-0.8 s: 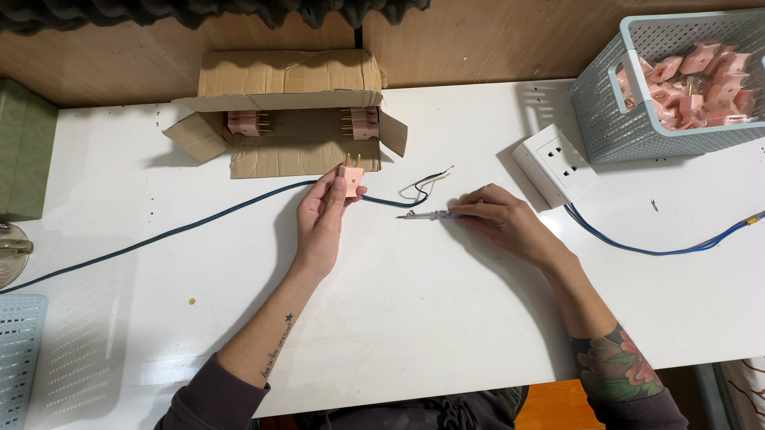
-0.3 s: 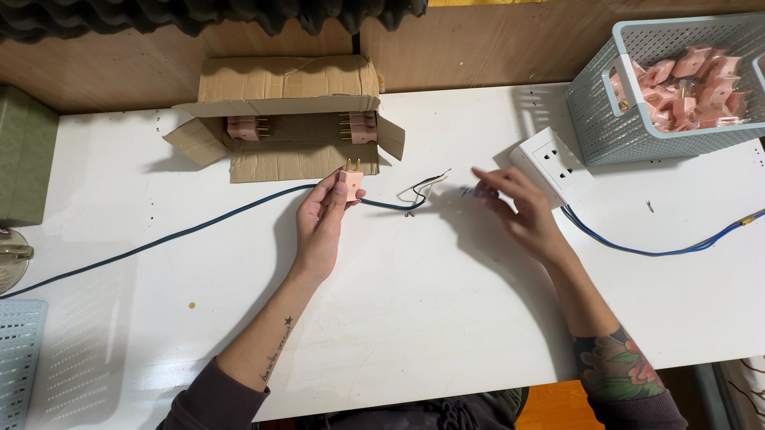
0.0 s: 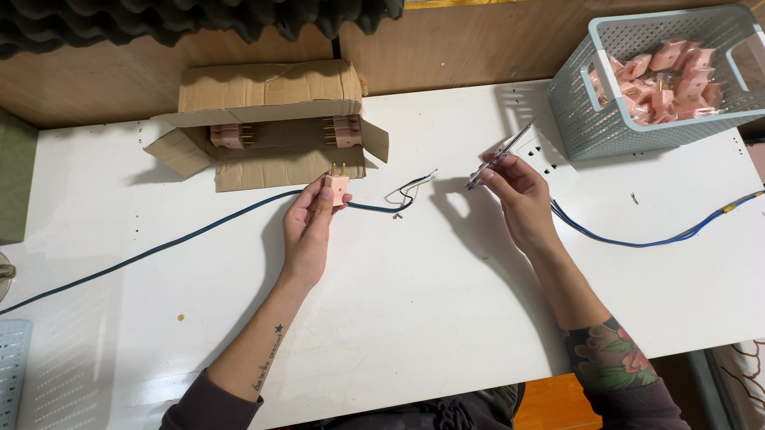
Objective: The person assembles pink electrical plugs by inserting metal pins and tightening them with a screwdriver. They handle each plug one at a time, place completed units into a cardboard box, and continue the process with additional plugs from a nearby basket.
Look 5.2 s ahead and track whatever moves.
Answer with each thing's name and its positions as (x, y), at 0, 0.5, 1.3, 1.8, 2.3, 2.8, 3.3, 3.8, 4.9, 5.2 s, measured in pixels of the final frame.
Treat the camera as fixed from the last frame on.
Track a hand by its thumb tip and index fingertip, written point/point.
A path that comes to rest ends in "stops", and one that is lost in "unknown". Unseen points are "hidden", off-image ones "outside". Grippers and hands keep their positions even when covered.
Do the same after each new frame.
pink plug body with brass pins: (338, 189) (338, 189) (339, 189) (360, 198) (401, 244) (409, 245) (386, 224) (372, 215) (404, 245) (405, 248)
pink plug cover: hidden hidden hidden hidden hidden hidden (441, 207) (463, 185) (449, 190) (449, 190)
clear-handled tester screwdriver: (497, 158) (504, 154) (483, 165) (481, 176) stops
left hand: (327, 191)/(332, 174) (328, 191)/(333, 175) (328, 192)/(332, 174) (365, 210)/(349, 177) (405, 262)/(395, 220) (401, 256)/(409, 231) (396, 241)/(376, 198) (382, 229)/(350, 189) (406, 261)/(401, 216) (406, 258)/(410, 224)
right hand: (482, 174)/(485, 158) (491, 168)/(494, 151) (484, 176)/(489, 164) (476, 183)/(485, 158) (406, 258)/(416, 216) (405, 257)/(410, 225) (458, 206)/(444, 181) (465, 205)/(471, 158) (421, 256)/(417, 231) (422, 255)/(422, 238)

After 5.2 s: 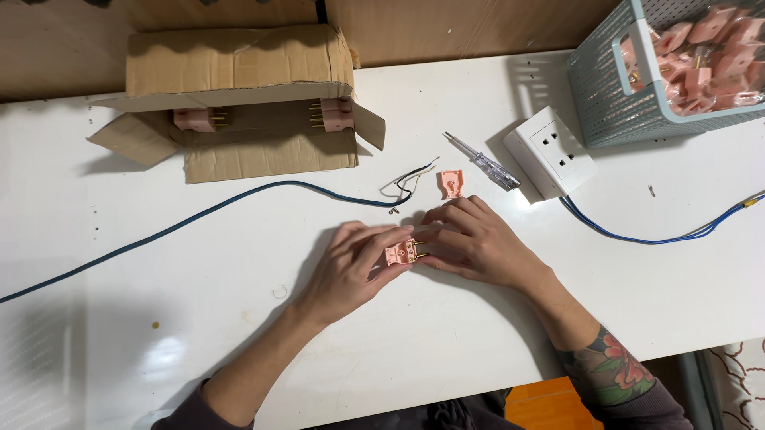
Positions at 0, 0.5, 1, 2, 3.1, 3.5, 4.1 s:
clear-handled tester screwdriver: (483, 162) (483, 162) (483, 162) (488, 228) (457, 243) (446, 249) (434, 252)
left hand: (402, 263)/(407, 228) (406, 253)/(405, 234) (413, 251)/(400, 228) (412, 259)/(396, 233) (407, 256)/(391, 237) (406, 250)/(392, 240) (405, 256)/(392, 244)
right hand: (420, 259)/(420, 240) (472, 191)/(476, 175) (487, 163)/(495, 154) (490, 236)/(499, 215) (457, 249)/(461, 237) (450, 257)/(473, 249) (457, 270)/(457, 248)

